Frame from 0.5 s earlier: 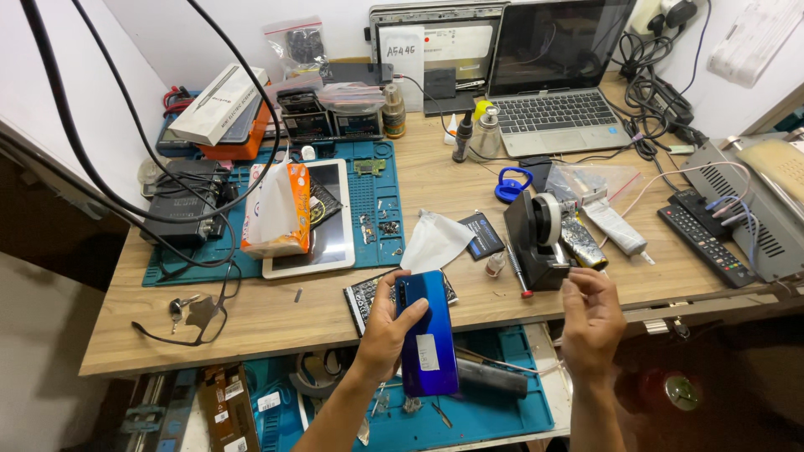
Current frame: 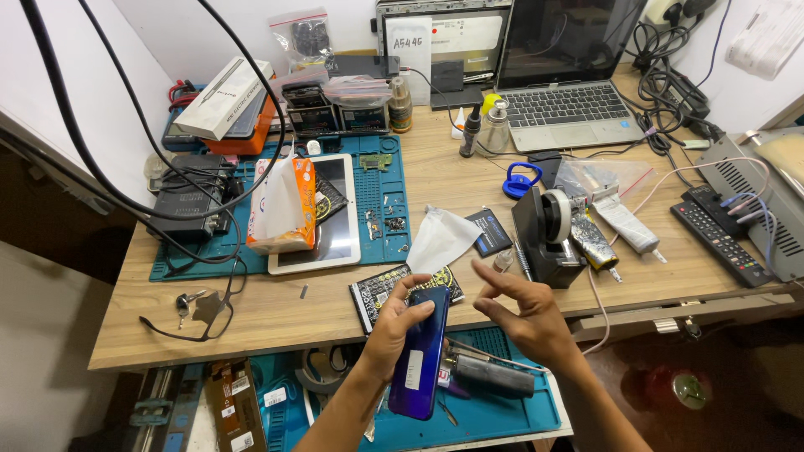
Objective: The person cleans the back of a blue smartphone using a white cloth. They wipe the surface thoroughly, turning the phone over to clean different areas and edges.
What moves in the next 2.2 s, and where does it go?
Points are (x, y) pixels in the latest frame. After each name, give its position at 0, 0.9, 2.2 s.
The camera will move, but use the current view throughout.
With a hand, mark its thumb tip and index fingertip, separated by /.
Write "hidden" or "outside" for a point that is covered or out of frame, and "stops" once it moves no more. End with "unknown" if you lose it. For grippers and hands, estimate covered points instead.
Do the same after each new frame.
left hand: (432, 305)/(429, 280) (433, 303)/(434, 294) (444, 319)/(426, 304)
right hand: (478, 303)/(475, 262) (459, 304)/(457, 281) (453, 320)/(442, 312)

